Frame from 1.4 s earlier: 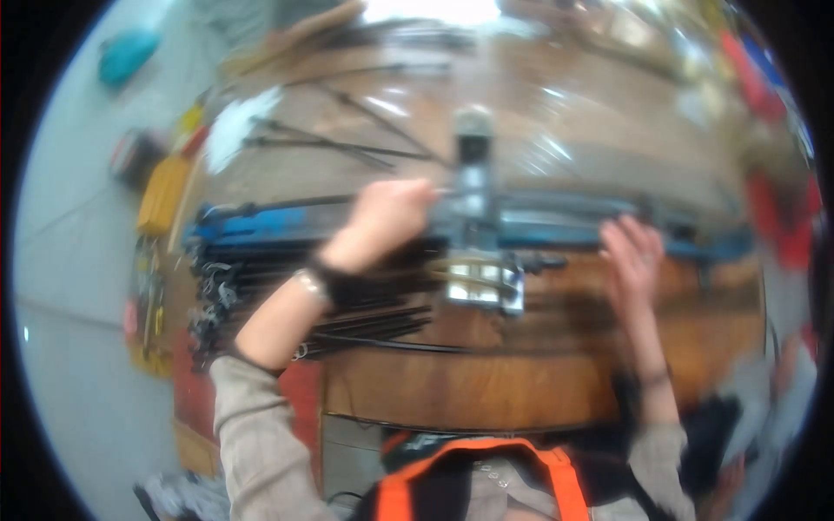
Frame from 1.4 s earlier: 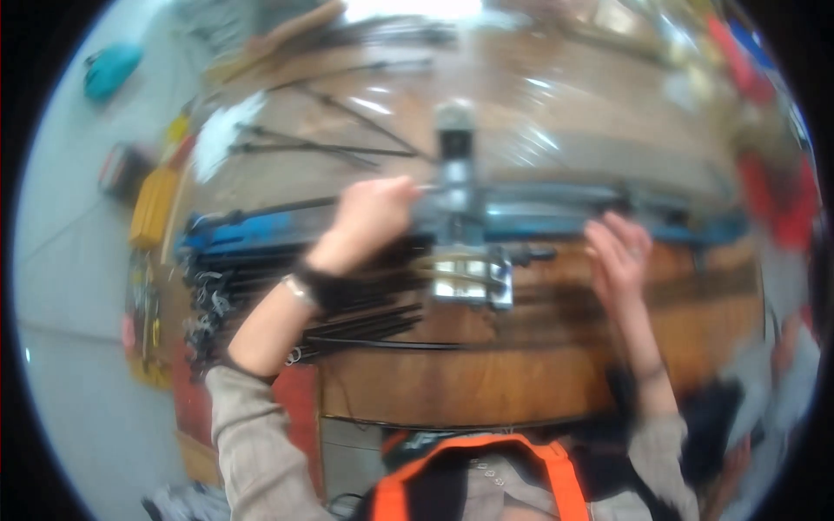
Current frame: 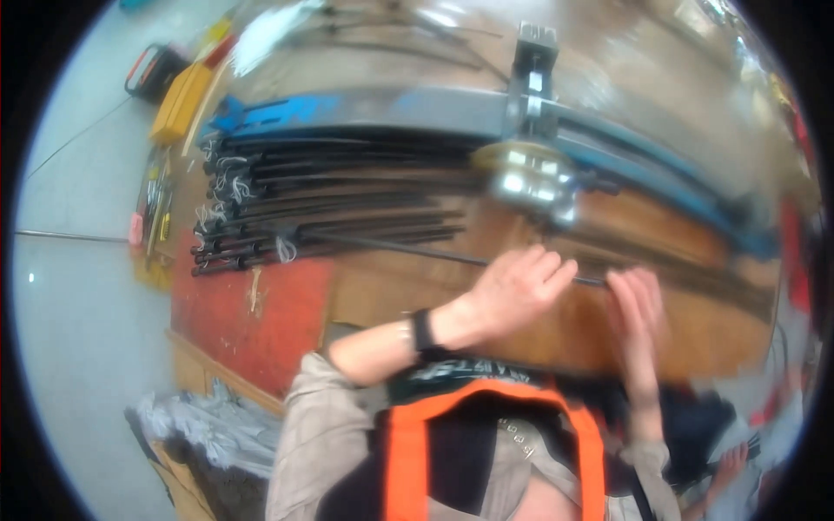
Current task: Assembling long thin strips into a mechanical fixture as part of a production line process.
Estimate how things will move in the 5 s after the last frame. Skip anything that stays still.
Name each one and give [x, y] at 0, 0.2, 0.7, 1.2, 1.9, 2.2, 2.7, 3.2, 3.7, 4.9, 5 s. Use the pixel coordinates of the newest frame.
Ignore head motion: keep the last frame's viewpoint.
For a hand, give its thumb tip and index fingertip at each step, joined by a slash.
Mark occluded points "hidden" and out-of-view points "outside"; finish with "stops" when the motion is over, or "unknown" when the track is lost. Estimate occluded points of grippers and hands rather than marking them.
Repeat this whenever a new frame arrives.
black shaft with white cord loop: [417, 251] [374, 199] [283, 88] [293, 110] [300, 112] [291, 107] [321, 117] [263, 101] [292, 112] [353, 98] [354, 96]
long thin coil spring: hidden hidden [576, 29] [547, 10] outside outside outside [611, 24] hidden hidden hidden
dark sliding fixture carriage: [736, 211] [736, 211] [736, 211] [736, 211] [736, 211] [736, 211] [736, 211] [736, 211] [736, 211] [720, 193] [722, 196]
left hand: [539, 288]/[559, 269] [462, 183]/[491, 158] [268, 98]/[271, 74] [293, 107]/[297, 86] [307, 104]/[315, 79] [286, 103]/[291, 78] [322, 120]/[338, 80] [256, 97]/[257, 70] [287, 110]/[290, 83] [496, 108]/[480, 109] [499, 107]/[482, 108]
right hand: [622, 287]/[620, 276] [679, 259]/[680, 245] [519, 93]/[519, 91] [529, 102]/[535, 109] [495, 69]/[497, 43] [487, 86]/[486, 74] [561, 118]/[560, 100] [521, 73]/[513, 60] [519, 83]/[517, 83] [709, 189]/[710, 188] [713, 195]/[713, 188]

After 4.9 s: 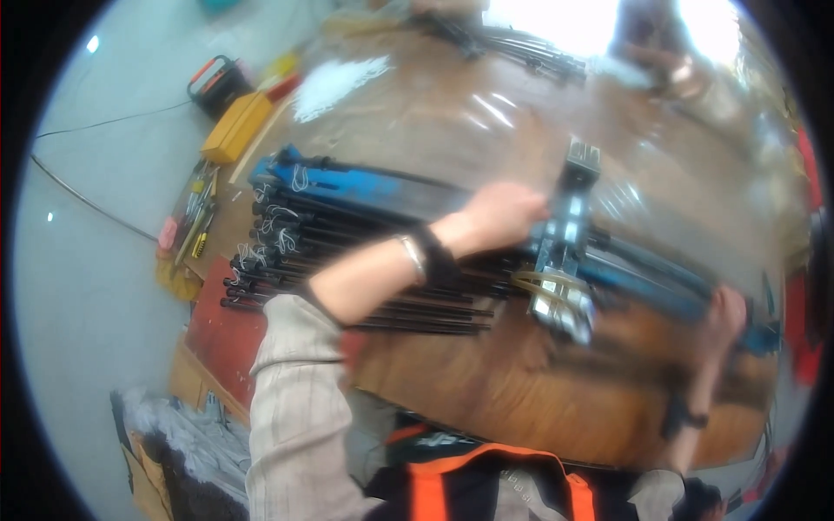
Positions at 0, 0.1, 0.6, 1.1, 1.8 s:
black shaft with white cord loop: [410, 180] [412, 179] [435, 180] [442, 186] hidden
dark sliding fixture carriage: [727, 300] [729, 302] [657, 268] [599, 239] hidden
left hand: [539, 214]/[524, 213] [541, 215]/[526, 212] [528, 204]/[516, 207] [525, 202]/[521, 204] [434, 335]/[424, 329]
right hand: [719, 293]/[720, 293] [721, 299]/[723, 292] [638, 323]/[644, 308] [613, 310]/[619, 296] [541, 373]/[539, 367]

